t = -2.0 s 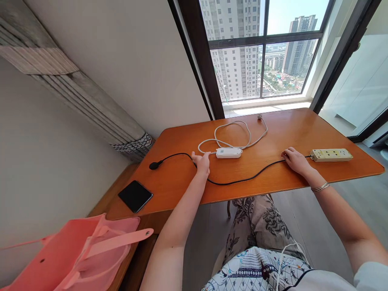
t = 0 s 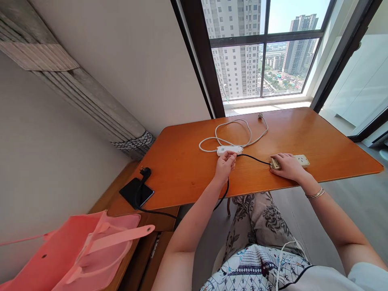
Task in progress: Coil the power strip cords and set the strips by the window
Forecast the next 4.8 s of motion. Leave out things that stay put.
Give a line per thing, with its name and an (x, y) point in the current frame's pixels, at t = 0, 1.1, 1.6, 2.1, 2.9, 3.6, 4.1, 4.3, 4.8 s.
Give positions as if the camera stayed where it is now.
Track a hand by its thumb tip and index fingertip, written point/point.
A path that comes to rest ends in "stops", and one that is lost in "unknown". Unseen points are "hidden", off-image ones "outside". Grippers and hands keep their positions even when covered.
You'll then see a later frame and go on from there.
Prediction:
cream power strip with black cord: (290, 162) (264, 188) (272, 188) (246, 147) (228, 153) (225, 152) (222, 152) (221, 151) (223, 157)
left hand: (239, 154)/(235, 156) (252, 150)/(258, 144) (248, 174)/(260, 156) (253, 154)/(257, 151) (239, 149)/(254, 145) (245, 153)/(254, 147) (242, 150)/(242, 149) (234, 144)/(237, 145) (240, 153)/(246, 155)
right hand: (271, 169)/(270, 158) (248, 174)/(249, 180) (258, 162)/(247, 180) (261, 162)/(246, 178) (242, 193)/(234, 192) (254, 188)/(254, 191) (302, 147)/(302, 142) (319, 121)/(326, 115) (295, 99)/(317, 95)

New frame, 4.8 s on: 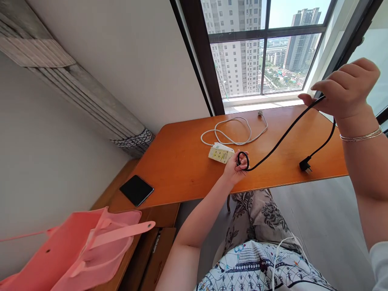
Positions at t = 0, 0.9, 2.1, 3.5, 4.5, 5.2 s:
cream power strip with black cord: (221, 154) (217, 161) (218, 162) (218, 163) (224, 165) (221, 162)
left hand: (239, 150)/(245, 153) (235, 161)/(239, 162) (235, 169)/(240, 163) (236, 170)/(239, 164) (246, 174)/(247, 173) (242, 172)/(243, 169)
right hand: (294, 96)/(316, 91) (289, 174)/(280, 158) (247, 164)/(244, 160) (261, 160)/(264, 159) (249, 158)/(248, 161) (259, 162)/(261, 164)

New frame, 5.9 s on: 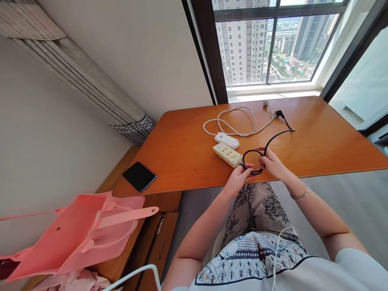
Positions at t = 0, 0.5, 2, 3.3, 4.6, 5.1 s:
cream power strip with black cord: (228, 155) (230, 159) (233, 163) stops
left hand: (252, 169)/(252, 166) (249, 170)/(251, 166) (259, 149)/(262, 142) (239, 106)/(232, 111) (237, 154)/(226, 164) (259, 141)/(266, 124)
right hand: (258, 158)/(255, 150) (257, 155)/(257, 154) (252, 159)/(258, 160) (274, 150)/(273, 156) (281, 138)/(278, 145) (267, 137)/(267, 144)

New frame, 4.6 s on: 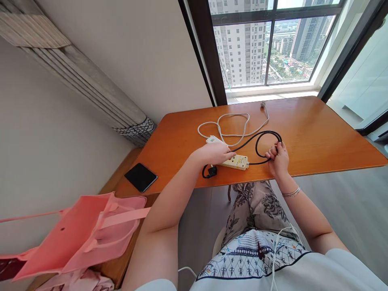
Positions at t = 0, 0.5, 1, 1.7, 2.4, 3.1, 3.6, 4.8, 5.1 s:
cream power strip with black cord: (232, 161) (232, 162) (230, 161) (229, 160) (227, 160) (227, 160) (228, 160) (233, 152) (235, 167)
left hand: (235, 153)/(225, 163) (256, 140)/(264, 124) (256, 132)/(253, 141) (249, 125)/(247, 138) (252, 136)/(250, 145) (257, 155)/(259, 145) (247, 161)/(265, 158) (251, 135)/(244, 139) (252, 134)/(241, 145)
right hand: (278, 137)/(276, 145) (264, 136)/(264, 143) (270, 131)/(268, 141) (265, 133)/(264, 141) (265, 137)/(264, 145) (269, 140)/(269, 145) (270, 140)/(271, 145) (245, 167)/(248, 173) (271, 127)/(270, 131)

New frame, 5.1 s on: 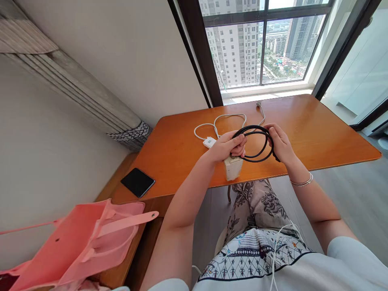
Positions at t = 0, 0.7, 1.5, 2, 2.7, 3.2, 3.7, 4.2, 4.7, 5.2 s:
cream power strip with black cord: (233, 167) (239, 171) (233, 176) (239, 178) (235, 176) (236, 174) (242, 174) (241, 177) (238, 185) (243, 167)
left hand: (249, 134)/(239, 145) (238, 124)/(240, 136) (232, 126)/(231, 140) (240, 129)/(240, 144) (239, 129)/(239, 143) (225, 126)/(228, 139) (227, 130)/(231, 141) (221, 126)/(232, 141) (223, 130)/(234, 147) (236, 131)/(237, 131)
right hand: (267, 125)/(267, 130) (265, 125)/(261, 134) (263, 144)/(262, 135) (260, 130)/(260, 132) (258, 141)/(257, 136) (264, 147)/(259, 145) (253, 143)/(253, 143) (249, 155)/(250, 153) (251, 144)/(252, 145) (254, 137)/(256, 135)

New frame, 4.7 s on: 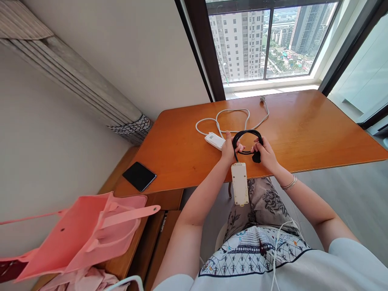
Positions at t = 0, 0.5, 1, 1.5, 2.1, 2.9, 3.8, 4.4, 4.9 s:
cream power strip with black cord: (240, 183) (244, 164) (251, 163) (257, 163) (260, 132) (260, 139) (264, 138) (264, 139) (293, 118)
left hand: (225, 125)/(236, 144) (238, 127)/(239, 127) (239, 156)/(249, 154) (247, 158)/(259, 152) (249, 132)/(249, 130) (256, 145)/(253, 138) (246, 137)/(251, 142) (248, 140)/(251, 142) (251, 145)/(250, 141)
right hand: (254, 141)/(255, 142) (256, 134)/(259, 132) (258, 134)/(260, 133) (258, 137)/(258, 133) (257, 142)/(258, 141) (255, 138)/(255, 137) (261, 139)/(260, 136) (261, 141)/(261, 136) (290, 119)/(290, 120)

